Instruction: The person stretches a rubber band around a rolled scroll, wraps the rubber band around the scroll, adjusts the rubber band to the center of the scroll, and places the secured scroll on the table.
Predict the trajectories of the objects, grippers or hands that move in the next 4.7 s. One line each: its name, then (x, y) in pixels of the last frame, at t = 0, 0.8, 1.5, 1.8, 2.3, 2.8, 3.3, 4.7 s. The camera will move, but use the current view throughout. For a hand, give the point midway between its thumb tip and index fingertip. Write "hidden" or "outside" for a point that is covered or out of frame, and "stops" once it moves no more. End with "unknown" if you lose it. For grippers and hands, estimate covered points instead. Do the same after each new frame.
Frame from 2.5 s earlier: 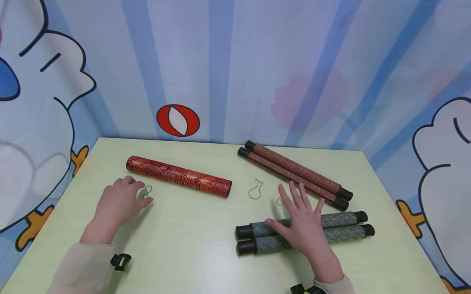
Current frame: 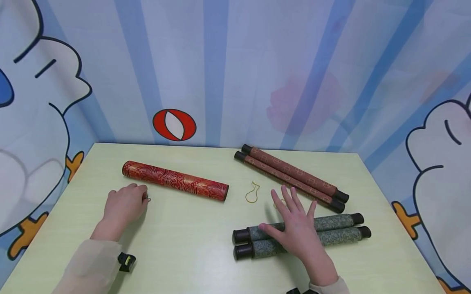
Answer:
green rubber band: (148, 198) (169, 180) (203, 179) (214, 182) (225, 189) (224, 186) (224, 186) (235, 187)
left hand: (153, 197) (171, 182) (202, 179) (214, 181) (223, 184) (220, 184) (218, 183) (233, 192)

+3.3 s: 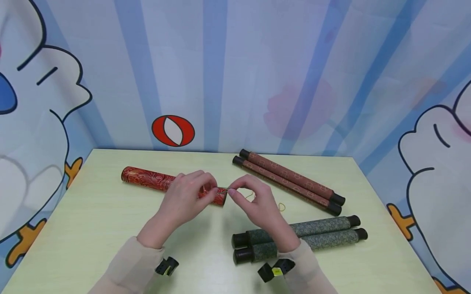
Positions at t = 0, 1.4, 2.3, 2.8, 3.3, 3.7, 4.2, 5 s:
green rubber band: (223, 189) (235, 190) (242, 179) (246, 183) (245, 187) stops
left hand: (217, 187) (232, 196) (220, 187) (196, 176) (181, 177) (179, 179) (179, 180) (178, 183)
right hand: (230, 187) (235, 168) (234, 174) (237, 177) (236, 181) stops

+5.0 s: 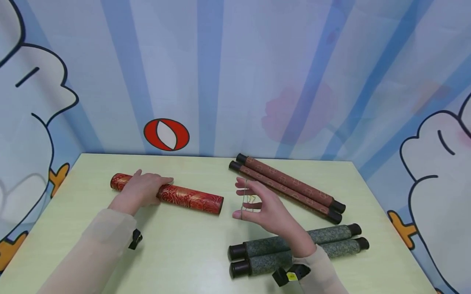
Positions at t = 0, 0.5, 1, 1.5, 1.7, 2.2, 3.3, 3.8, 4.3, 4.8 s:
red and gold rolled scroll: (167, 194) (164, 194) (163, 192) (161, 185) (164, 185) (171, 184) (178, 186) (176, 184) (177, 184) (180, 185)
green rubber band: (244, 198) (244, 199) (242, 200) (245, 196) (247, 195) (247, 192) (241, 190) (241, 186) (240, 184) (240, 182)
left hand: (171, 189) (171, 191) (170, 190) (168, 184) (171, 183) (176, 179) (182, 179) stops
right hand: (234, 192) (235, 193) (234, 193) (236, 189) (238, 188) (238, 186) (233, 187) (237, 181) stops

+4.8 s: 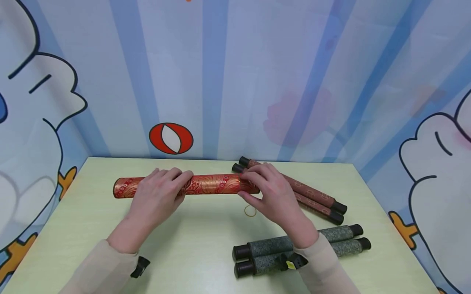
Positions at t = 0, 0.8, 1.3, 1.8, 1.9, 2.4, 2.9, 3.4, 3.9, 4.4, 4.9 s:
red and gold rolled scroll: (186, 185) (188, 184) (190, 183) (192, 180) (192, 180) (192, 178) (191, 172) (191, 167) (193, 172) (190, 174) (188, 177)
green rubber band: (244, 183) (245, 181) (246, 176) (245, 170) (244, 169) (239, 174) (237, 174) (240, 170) (238, 172) (235, 182) (236, 186)
left hand: (190, 181) (194, 180) (197, 178) (198, 178) (198, 178) (196, 177) (195, 172) (192, 166) (194, 170) (193, 172) (192, 176)
right hand: (239, 183) (243, 180) (246, 177) (247, 175) (246, 176) (242, 187) (238, 189) (238, 182) (233, 181) (245, 176) (243, 183)

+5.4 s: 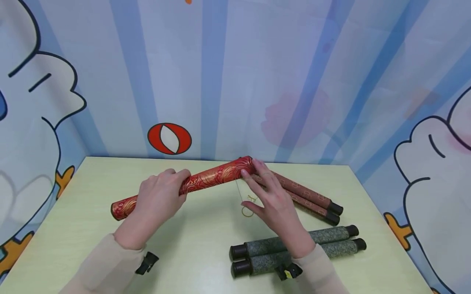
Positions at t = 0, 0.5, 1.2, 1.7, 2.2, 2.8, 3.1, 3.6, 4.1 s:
red and gold rolled scroll: (184, 187) (187, 190) (189, 190) (187, 191) (185, 192) (185, 190) (189, 184) (193, 182) (195, 176)
green rubber band: (238, 187) (243, 187) (243, 184) (241, 185) (240, 188) (240, 187) (242, 182) (242, 179) (246, 174)
left hand: (191, 185) (193, 187) (192, 187) (193, 188) (190, 188) (189, 186) (191, 179) (193, 179) (188, 175)
right hand: (242, 185) (242, 182) (242, 182) (240, 181) (237, 186) (241, 186) (241, 181) (243, 177) (246, 172)

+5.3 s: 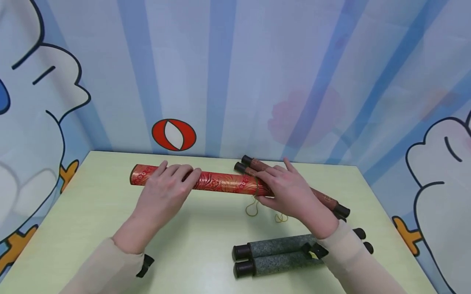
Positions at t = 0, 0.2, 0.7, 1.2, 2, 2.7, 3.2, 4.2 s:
red and gold rolled scroll: (204, 181) (208, 182) (204, 179) (209, 178) (211, 178) (217, 181) (217, 180) (214, 177)
left hand: (197, 176) (200, 177) (198, 174) (202, 172) (205, 174) (210, 181) (212, 180) (208, 174)

